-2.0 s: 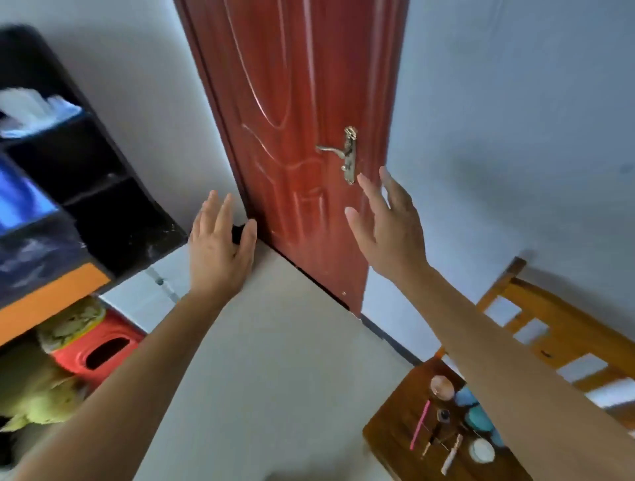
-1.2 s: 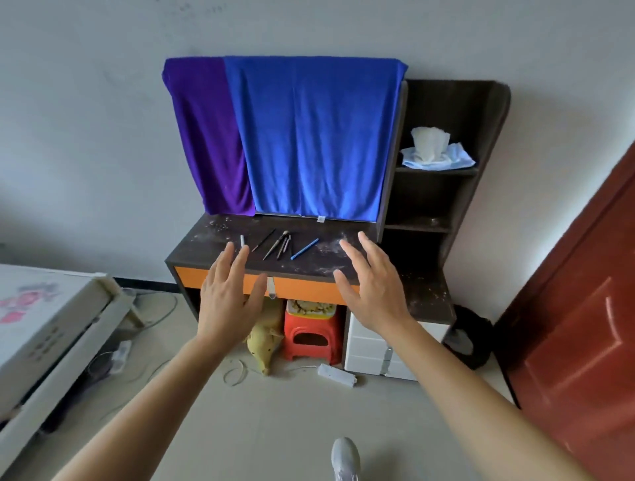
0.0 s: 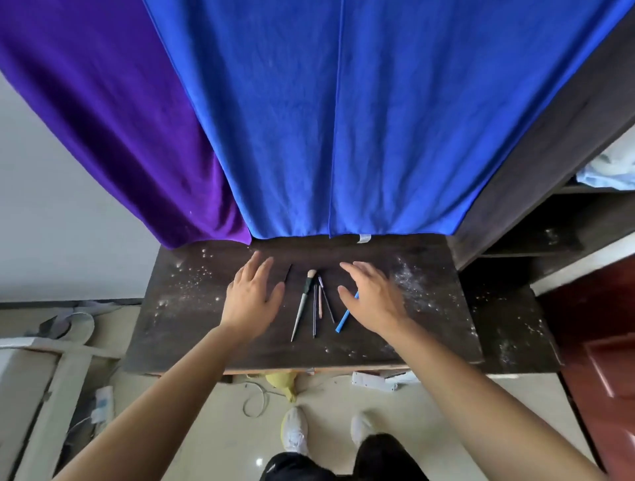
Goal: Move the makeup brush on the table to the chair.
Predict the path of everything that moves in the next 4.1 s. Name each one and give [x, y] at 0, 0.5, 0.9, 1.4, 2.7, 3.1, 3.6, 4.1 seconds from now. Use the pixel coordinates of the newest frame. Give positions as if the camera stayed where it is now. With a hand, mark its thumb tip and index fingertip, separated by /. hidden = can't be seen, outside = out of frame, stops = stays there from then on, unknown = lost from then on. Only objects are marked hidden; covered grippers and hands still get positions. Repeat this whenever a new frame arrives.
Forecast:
green makeup brush and thin black brush: [301, 300] [301, 300] [295, 283] [291, 284] [553, 361] outside hidden hidden
pair of small black and brown makeup brushes: [324, 300] [324, 300] [329, 287] [333, 289] [627, 460] hidden hidden hidden
left hand: [280, 286]/[269, 260] [300, 316]/[281, 299] [285, 303]/[285, 292] [284, 305]/[282, 294] [514, 376]/[531, 360] outside unknown
right hand: [342, 287]/[343, 263] [319, 306]/[327, 290] [334, 293]/[338, 291] [335, 300]/[339, 296] [598, 466]/outside outside unknown

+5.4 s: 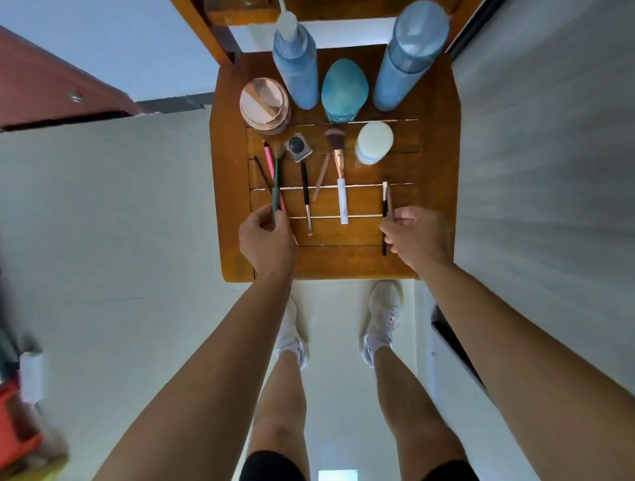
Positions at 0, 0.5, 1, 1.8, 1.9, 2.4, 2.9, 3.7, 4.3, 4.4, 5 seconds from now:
green makeup brush and thin black brush: [275, 183] [255, 190] [260, 203] stops
left hand: [276, 208]/[272, 203] [265, 214]/[256, 211] [269, 233]/[240, 206] unknown
right hand: [379, 213]/[384, 215] [387, 210]/[394, 215] [394, 217]/[425, 190] unknown

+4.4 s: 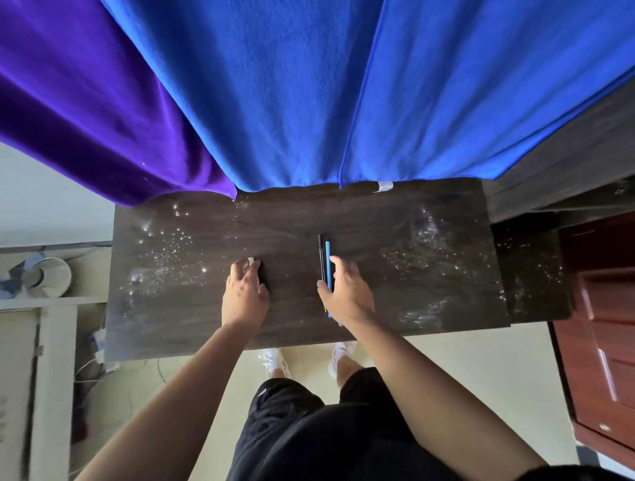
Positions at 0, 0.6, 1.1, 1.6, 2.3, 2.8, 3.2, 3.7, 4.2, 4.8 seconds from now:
short pale green cosmetic tube: [252, 267] [263, 270] [290, 244] [470, 245] outside outside outside outside outside outside
blue and black makeup pencils: [326, 273] [330, 286] [372, 251] [544, 329] outside outside outside outside outside outside
left hand: [260, 287]/[254, 262] [257, 292]/[266, 268] [287, 261]/[294, 238] [445, 257]/[472, 243] outside outside outside outside outside outside
right hand: [322, 282]/[332, 259] [329, 297]/[333, 295] [370, 261]/[375, 262] [528, 335]/[531, 336] outside outside outside outside outside outside

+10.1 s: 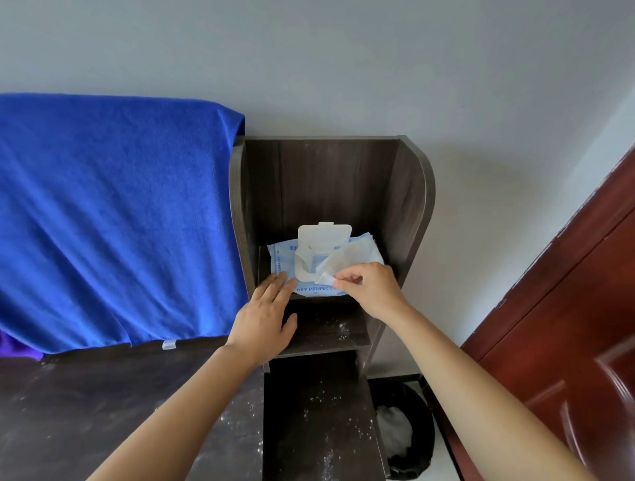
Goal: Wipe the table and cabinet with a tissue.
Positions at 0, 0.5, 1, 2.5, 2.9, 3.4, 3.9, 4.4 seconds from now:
white tissue: [347, 258] [338, 264] [331, 262] [339, 235] [332, 238] [335, 229] [351, 208] [352, 219]
left hand: [296, 310]/[293, 274] [301, 313]/[297, 269] [303, 316]/[316, 276] [321, 226]/[322, 226] [319, 235]/[313, 239] [305, 218]/[309, 222] [292, 219]/[297, 223] [290, 256]/[289, 258]
right hand: [333, 282]/[336, 277] [338, 290]/[339, 285] [328, 270]/[333, 253] [353, 192]/[349, 195] [358, 201]/[357, 206] [374, 205]/[371, 210] [393, 156]/[388, 163] [403, 163]/[395, 165]

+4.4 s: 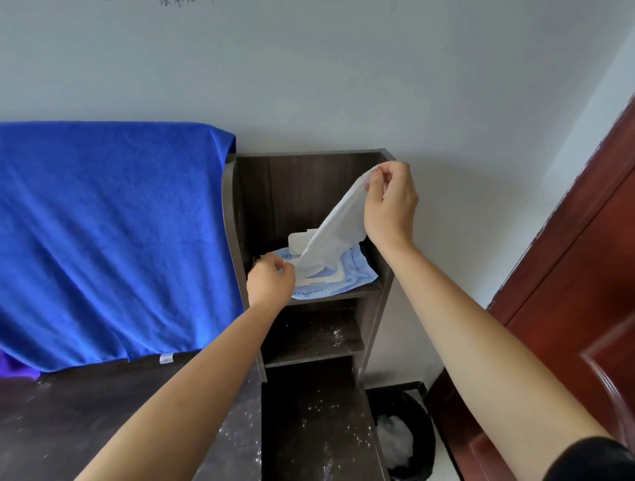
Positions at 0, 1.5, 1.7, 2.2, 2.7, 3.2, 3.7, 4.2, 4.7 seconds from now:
white tissue: [337, 226] [335, 234] [335, 236] [328, 247] [322, 243] [338, 215] [237, 392] [212, 444] [235, 372]
left hand: [282, 264]/[281, 266] [303, 265]/[291, 243] [308, 271]/[315, 247] [305, 276]/[306, 271] [294, 283]/[293, 283] [297, 283]/[292, 269] [187, 435]/[179, 420] outside/[140, 468] [158, 466]/[136, 447]
right hand: [381, 173]/[374, 175] [356, 184]/[353, 189] [353, 191]/[350, 196] [321, 269]/[331, 255] [346, 228]/[346, 232] [356, 198]/[355, 195] [244, 377]/[243, 379] [227, 455]/[231, 434] [212, 403]/[230, 377]

